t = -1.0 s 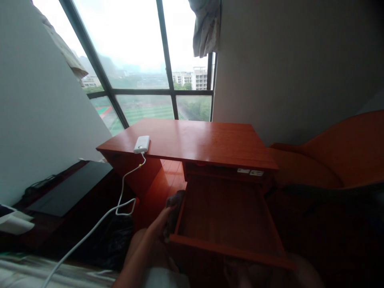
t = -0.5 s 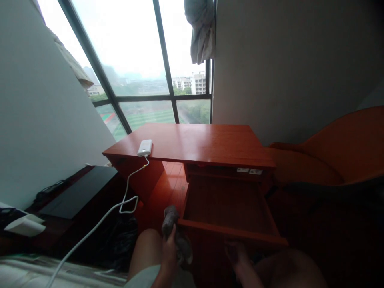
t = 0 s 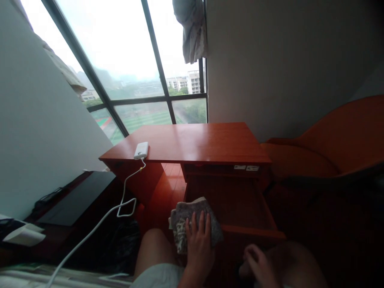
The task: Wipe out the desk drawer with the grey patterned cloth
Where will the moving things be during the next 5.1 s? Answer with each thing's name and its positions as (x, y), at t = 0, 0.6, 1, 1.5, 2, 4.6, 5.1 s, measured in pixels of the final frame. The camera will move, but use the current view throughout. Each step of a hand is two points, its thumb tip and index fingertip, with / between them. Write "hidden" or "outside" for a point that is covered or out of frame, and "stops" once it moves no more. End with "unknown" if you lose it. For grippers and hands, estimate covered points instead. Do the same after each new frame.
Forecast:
grey patterned cloth: (194, 223) (229, 230) (217, 227) (202, 229) (261, 238) hidden (270, 214)
left hand: (208, 240)/(206, 214) (221, 247)/(230, 234) (176, 220)/(178, 221) (177, 221)/(179, 227) (181, 223)/(180, 229) (179, 228)/(179, 233) (178, 227)/(177, 231)
right hand: (246, 252)/(245, 255) (240, 237)/(236, 218) (210, 236)/(207, 221) (194, 244)/(192, 222) (262, 249)/(253, 228) unknown

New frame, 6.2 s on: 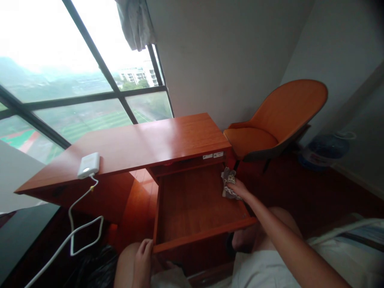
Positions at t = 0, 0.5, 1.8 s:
grey patterned cloth: (230, 183) (237, 199) (230, 182)
right hand: (227, 184)/(227, 180) (236, 201)/(236, 197) (227, 180)/(227, 177)

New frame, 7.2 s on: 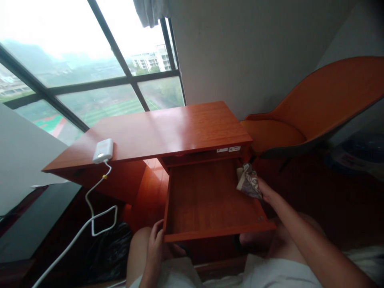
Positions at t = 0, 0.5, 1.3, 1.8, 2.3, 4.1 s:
grey patterned cloth: (250, 182) (252, 195) (257, 226) (188, 239) (187, 237) (196, 234)
left hand: (163, 229)/(165, 223) (159, 226)/(163, 223) (161, 226)/(164, 223) (154, 227)/(163, 225) (152, 229)/(162, 233) unknown

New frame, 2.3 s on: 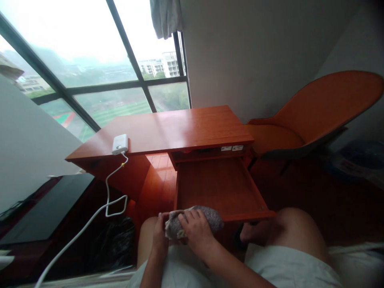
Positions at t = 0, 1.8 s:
grey patterned cloth: (193, 222) (201, 220)
right hand: (182, 232)/(179, 217) (190, 231)/(185, 213)

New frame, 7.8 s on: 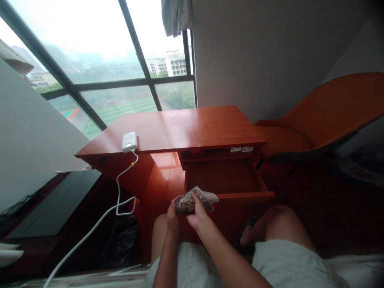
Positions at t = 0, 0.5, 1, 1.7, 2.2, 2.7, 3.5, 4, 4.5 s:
grey patterned cloth: (196, 201) (193, 202) (193, 201) (220, 201) (252, 198) (256, 197) (262, 194) (230, 197) (190, 199)
right hand: (191, 193)/(187, 195) (195, 193)/(190, 196) (201, 192)/(187, 203) (219, 190)/(219, 194) (255, 188)/(255, 191) unknown

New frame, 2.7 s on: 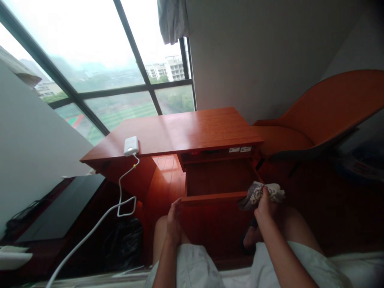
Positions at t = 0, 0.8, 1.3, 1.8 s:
grey patterned cloth: (254, 195) (260, 193) (228, 196) (190, 199)

